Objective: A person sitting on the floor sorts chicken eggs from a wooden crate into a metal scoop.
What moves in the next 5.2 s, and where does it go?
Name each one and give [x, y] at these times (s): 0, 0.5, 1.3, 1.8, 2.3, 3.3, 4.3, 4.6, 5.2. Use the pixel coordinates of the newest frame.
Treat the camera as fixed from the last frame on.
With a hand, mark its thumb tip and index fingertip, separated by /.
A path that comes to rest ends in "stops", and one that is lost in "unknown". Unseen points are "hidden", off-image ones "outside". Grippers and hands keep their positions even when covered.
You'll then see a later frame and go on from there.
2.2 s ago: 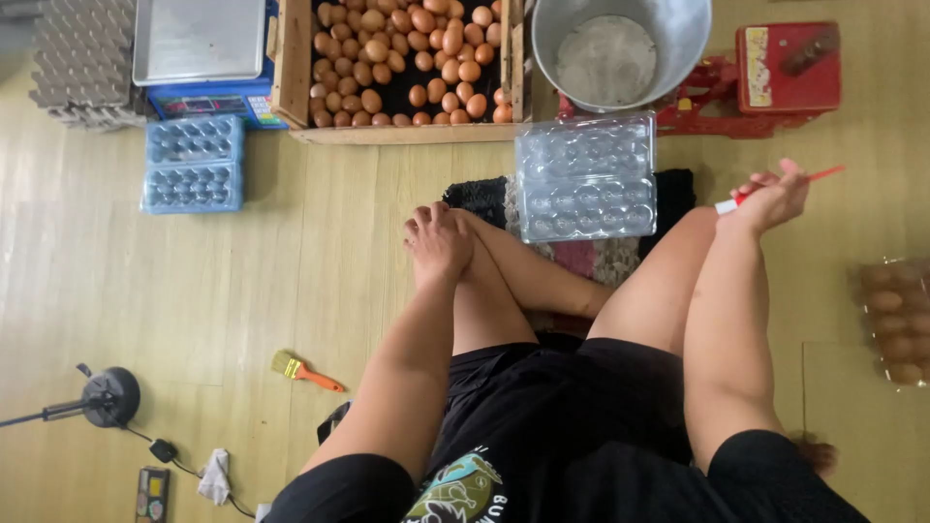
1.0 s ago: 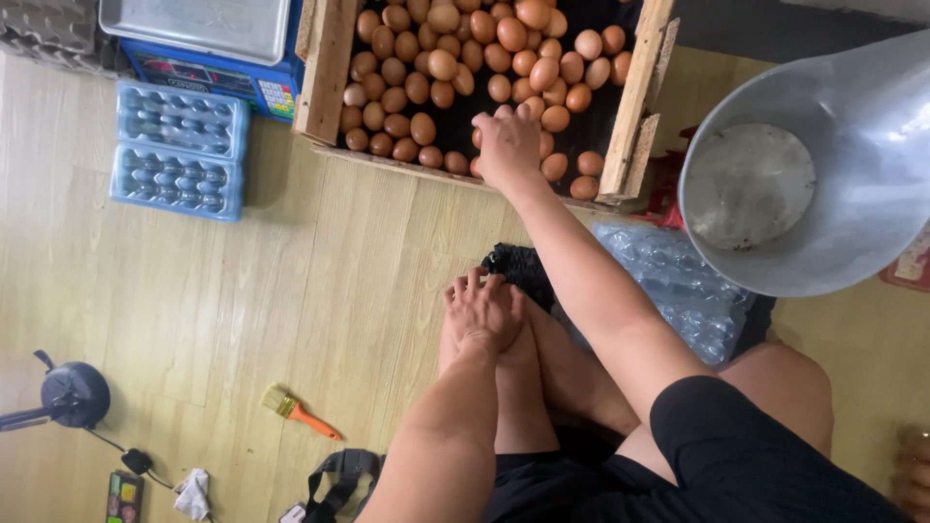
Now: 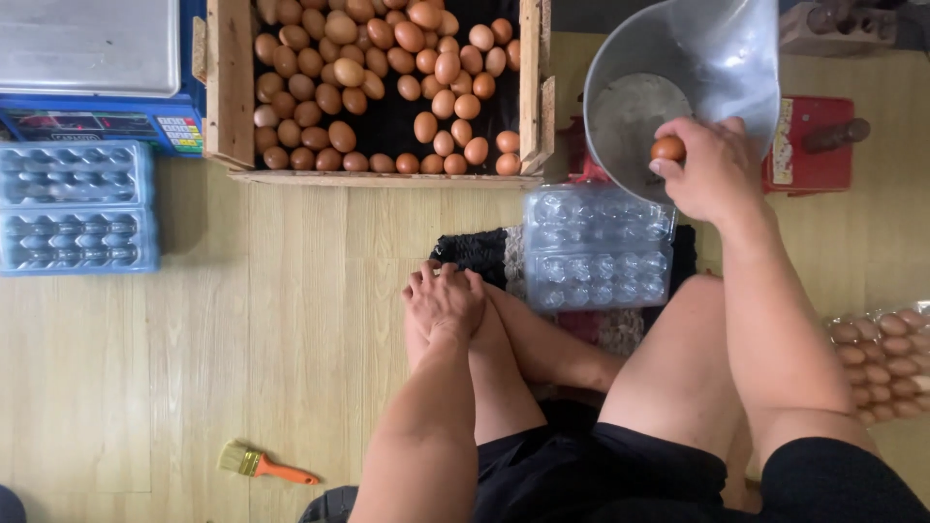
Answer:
brown egg: [668, 150] [626, 157] [648, 172] stops
brown egg: [448, 67] [448, 67] [448, 67] [448, 67] [505, 91] [637, 147] [622, 154] stops
left hand: [469, 273]/[457, 276] [467, 268]/[455, 270] [483, 254]/[472, 267] [492, 252]/[472, 270] [492, 249]/[472, 269] [455, 262]/[436, 273] [463, 253]/[443, 271] [449, 298]/[425, 258] [462, 260]/[455, 270]
right hand: [656, 161]/[661, 140] [640, 166]/[639, 166] [561, 242]/[559, 240] [433, 99]/[448, 65] [451, 110]/[450, 78] [627, 163]/[621, 119] [633, 212]/[634, 217] [409, 321]/[420, 339] [355, 97]/[340, 82]

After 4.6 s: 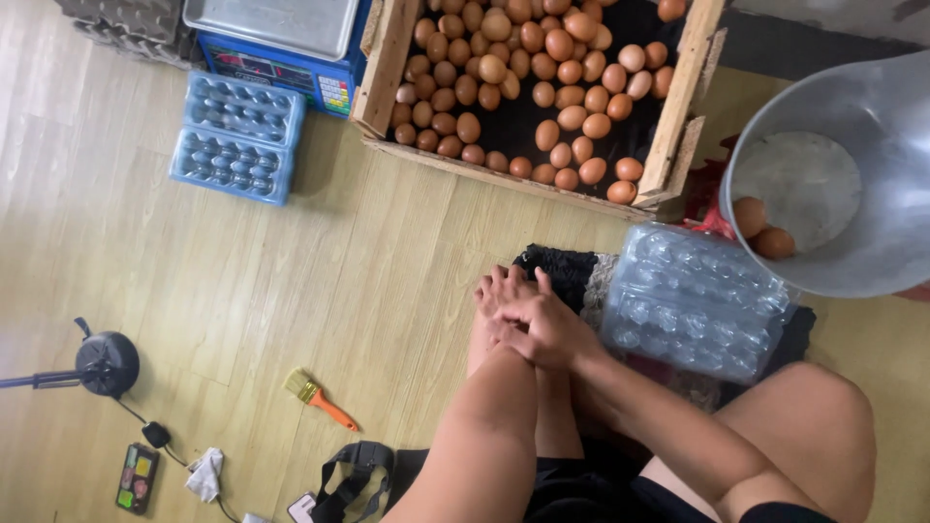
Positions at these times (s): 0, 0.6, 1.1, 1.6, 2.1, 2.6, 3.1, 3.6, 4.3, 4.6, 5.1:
brown egg: [468, 128] [468, 128] [468, 128] [478, 133] [605, 254] [892, 203] [813, 207] [817, 218] [819, 226] stops
light brown egg: [493, 68] [489, 75] [520, 130] [560, 201] [614, 298] hidden hidden hidden [838, 185] [793, 191] [796, 194]
left hand: [523, 311]/[511, 266] [547, 279]/[537, 286] [547, 278]/[539, 283] [545, 280]/[536, 285] [540, 284]/[536, 286] [545, 280]/[537, 281] [543, 280]/[540, 281] [546, 280]/[539, 282] [544, 280]/[536, 279] [547, 281]/[542, 283] [549, 281]/[544, 284]
right hand: [487, 326]/[490, 345] [492, 100]/[483, 83] [500, 92]/[501, 119] [475, 147]/[480, 127] [613, 241]/[587, 238] [858, 214]/[869, 193] [801, 222]/[802, 189] [807, 231]/[819, 194] [825, 195]/[812, 166] [787, 207]/[791, 180] [807, 218]/[811, 198]

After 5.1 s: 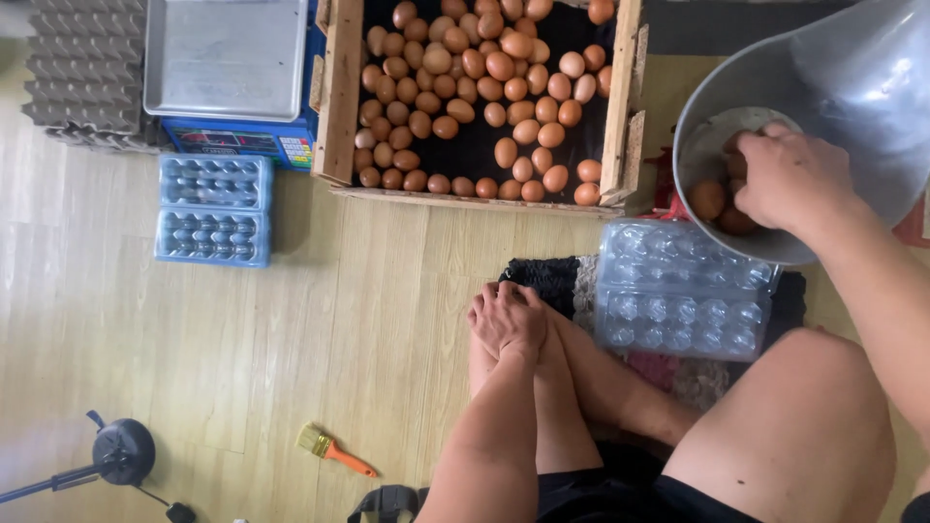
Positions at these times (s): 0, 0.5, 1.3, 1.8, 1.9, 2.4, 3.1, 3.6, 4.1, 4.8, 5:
brown egg: [461, 110] [461, 110] hidden hidden hidden hidden [687, 311] hidden hidden [773, 175] [773, 175]
brown egg: [500, 65] [500, 65] [500, 65] hidden hidden hidden [680, 261] [752, 125] [743, 129] [738, 155] [738, 155]
right hand: [749, 186]/[751, 165] [513, 223]/[507, 208] [458, 144]/[450, 139] [498, 102]/[497, 50] [492, 90]/[489, 67] [498, 127]/[482, 88] [668, 268]/[657, 238] [726, 136]/[764, 141] [721, 145]/[772, 133] [906, 237]/outside [919, 413]/outside

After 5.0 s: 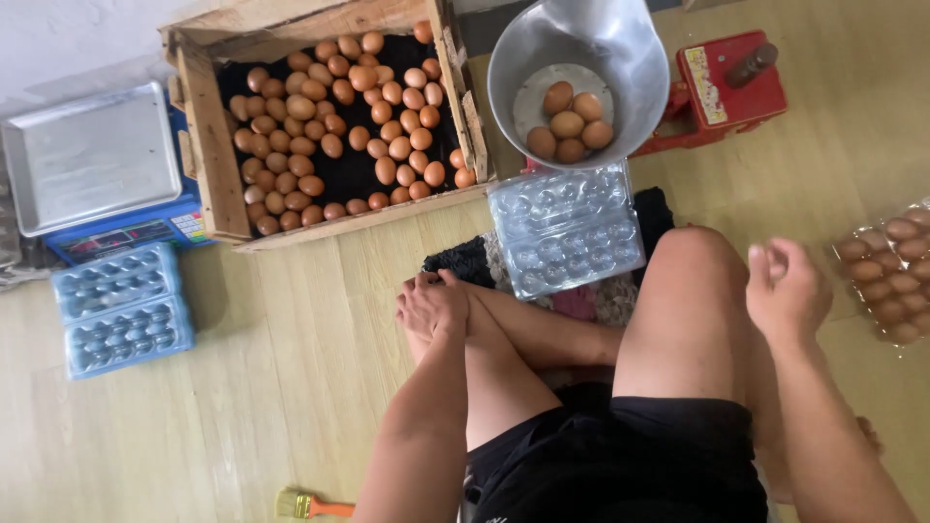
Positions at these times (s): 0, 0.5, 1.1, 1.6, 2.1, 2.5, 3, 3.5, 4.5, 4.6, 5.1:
left hand: [441, 272]/[437, 279] [454, 302]/[437, 298] [420, 353]/[410, 336] outside outside outside [427, 325]/[410, 315] [411, 304]/[383, 296] [412, 289]/[402, 291] stops
right hand: [759, 251]/[771, 244] [791, 374]/[787, 399] [812, 402]/[786, 414] [775, 332]/[778, 320] [664, 332]/[651, 317] [646, 319]/[642, 309] [615, 308]/[614, 301] [463, 285]/[460, 279] [384, 179]/[370, 160] [384, 180]/[370, 159] [329, 208]/[322, 197]

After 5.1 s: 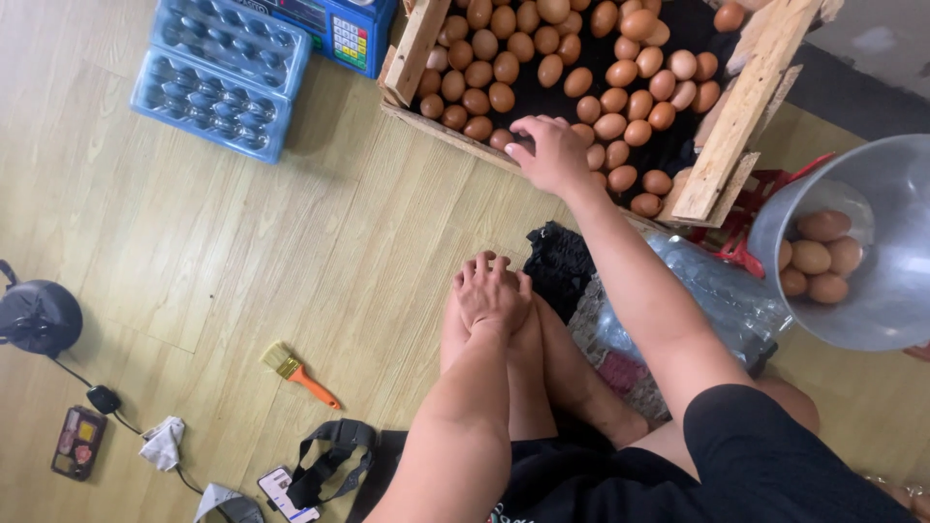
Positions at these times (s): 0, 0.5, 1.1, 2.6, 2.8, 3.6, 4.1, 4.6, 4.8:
brown egg: [501, 139] hidden hidden [693, 316] [883, 297] [788, 224] stops
brown egg: hidden hidden hidden [702, 359] [857, 342] [873, 250] [881, 207] [844, 222] [844, 219]
right hand: [511, 149]/[511, 130] [489, 133]/[498, 129] [497, 134]/[510, 132] [718, 315]/[682, 294] [865, 292]/[878, 272] [804, 206]/[821, 188] [860, 214]/[861, 190] [853, 210]/[848, 195] outside

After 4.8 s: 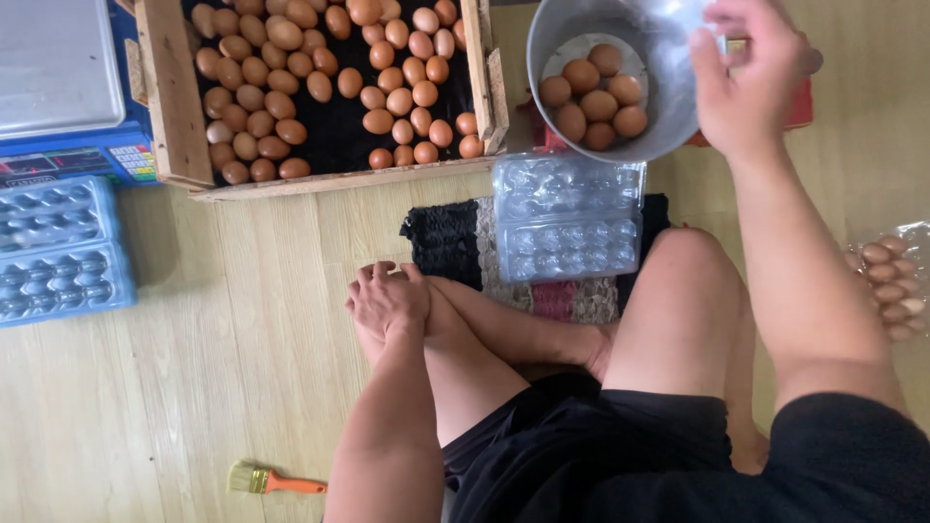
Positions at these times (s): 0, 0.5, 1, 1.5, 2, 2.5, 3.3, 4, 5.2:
brown egg: [291, 131] [291, 131] [291, 131] [291, 131] [291, 131] [291, 131] [291, 131] [270, 138] [601, 88]
brown egg: [280, 105] [280, 105] [280, 105] [280, 105] [280, 105] [280, 105] [286, 114] hidden [593, 123]
right hand: [706, 30]/[705, 19] [724, 255]/[735, 246] [705, 242]/[710, 240] [675, 238]/[678, 239] [431, 292]/[431, 295] [314, 134]/[313, 123] [273, 102]/[267, 101] [256, 161]/[264, 130] [585, 84]/[588, 94]

